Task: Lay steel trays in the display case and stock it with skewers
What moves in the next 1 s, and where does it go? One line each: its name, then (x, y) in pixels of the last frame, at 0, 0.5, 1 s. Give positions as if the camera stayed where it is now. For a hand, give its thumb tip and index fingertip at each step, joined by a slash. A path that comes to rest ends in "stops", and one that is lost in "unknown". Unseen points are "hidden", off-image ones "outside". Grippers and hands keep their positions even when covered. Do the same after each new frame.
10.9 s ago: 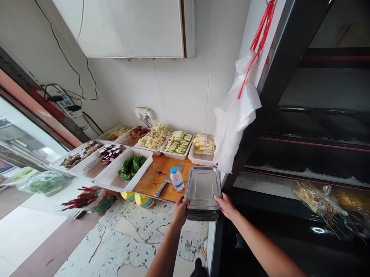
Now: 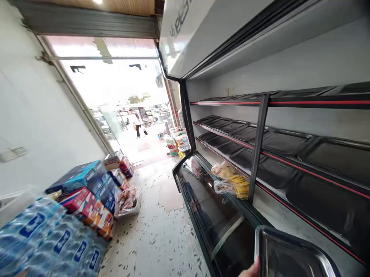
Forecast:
stack of steel trays: (292, 258) (278, 265) (266, 271)

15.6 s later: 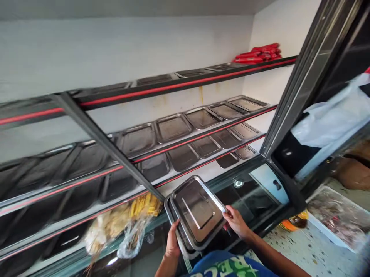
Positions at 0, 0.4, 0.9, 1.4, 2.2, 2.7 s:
stack of steel trays: (186, 229) (197, 226) (199, 238) (201, 239) (190, 235) (192, 235)
steel tray: (198, 209) (214, 178) (208, 171) (205, 171) stops
steel tray: hidden hidden hidden hidden (195, 197) (186, 177)
left hand: (183, 219)/(187, 218) (187, 226)/(192, 226) (189, 242)/(193, 243) (188, 245)/(196, 242) (177, 238)/(187, 228) (179, 247)/(186, 239)
right hand: (221, 212)/(223, 214) (227, 180)/(230, 182) (217, 167)/(218, 168) (215, 169)/(217, 172) (205, 189)/(209, 192) (193, 172)/(196, 175)

